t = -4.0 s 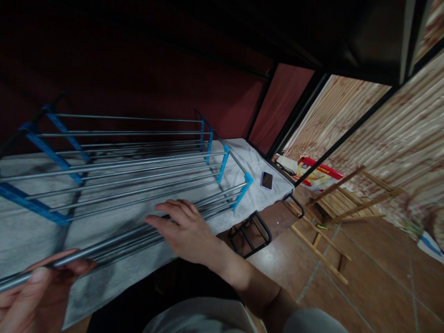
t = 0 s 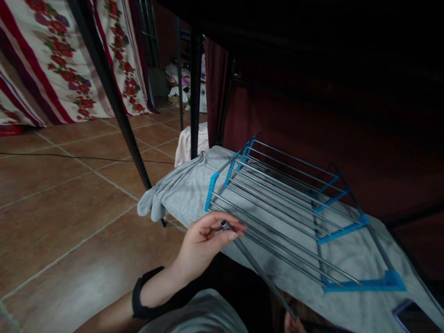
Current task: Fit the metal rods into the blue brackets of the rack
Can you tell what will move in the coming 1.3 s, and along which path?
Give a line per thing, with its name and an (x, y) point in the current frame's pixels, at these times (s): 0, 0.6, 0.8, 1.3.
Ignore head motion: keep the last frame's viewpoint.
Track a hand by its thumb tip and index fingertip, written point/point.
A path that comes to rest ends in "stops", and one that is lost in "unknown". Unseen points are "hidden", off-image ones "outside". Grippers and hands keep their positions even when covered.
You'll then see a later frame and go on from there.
long silver metal rod: (258, 269) (271, 270) (324, 278) (283, 185)
left hand: (239, 234)/(238, 224) (211, 216)/(208, 215) (222, 236)/(219, 239) (246, 246)/(245, 246)

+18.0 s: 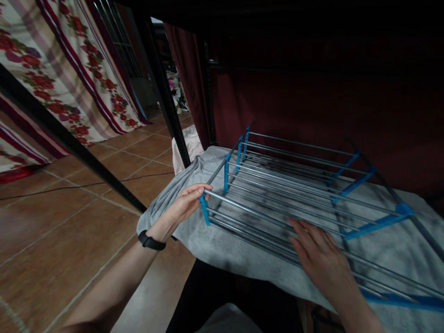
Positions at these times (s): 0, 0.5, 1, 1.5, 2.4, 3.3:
long silver metal rod: (281, 228) (285, 233) (284, 231) (285, 231) (285, 233) (287, 234)
left hand: (204, 190)/(211, 189) (205, 190)/(209, 178) (206, 190)/(210, 183) (207, 189)/(211, 186) (208, 203)/(208, 183) (207, 203)/(210, 186)
right hand: (291, 239)/(287, 220) (211, 196)/(205, 189) (205, 196)/(207, 190) (208, 197)/(210, 196) (221, 206)/(221, 206) (221, 208)/(220, 208)

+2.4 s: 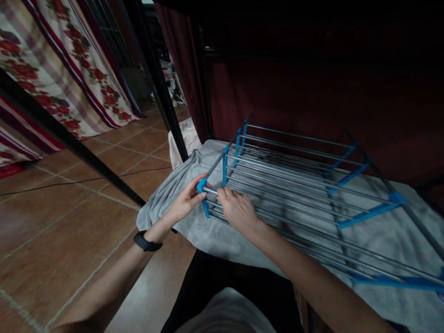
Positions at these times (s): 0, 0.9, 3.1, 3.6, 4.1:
right hand: (221, 198)/(220, 199) (221, 200)/(219, 200) (358, 244)/(350, 241) (364, 244)/(365, 251) (373, 250)/(381, 253)

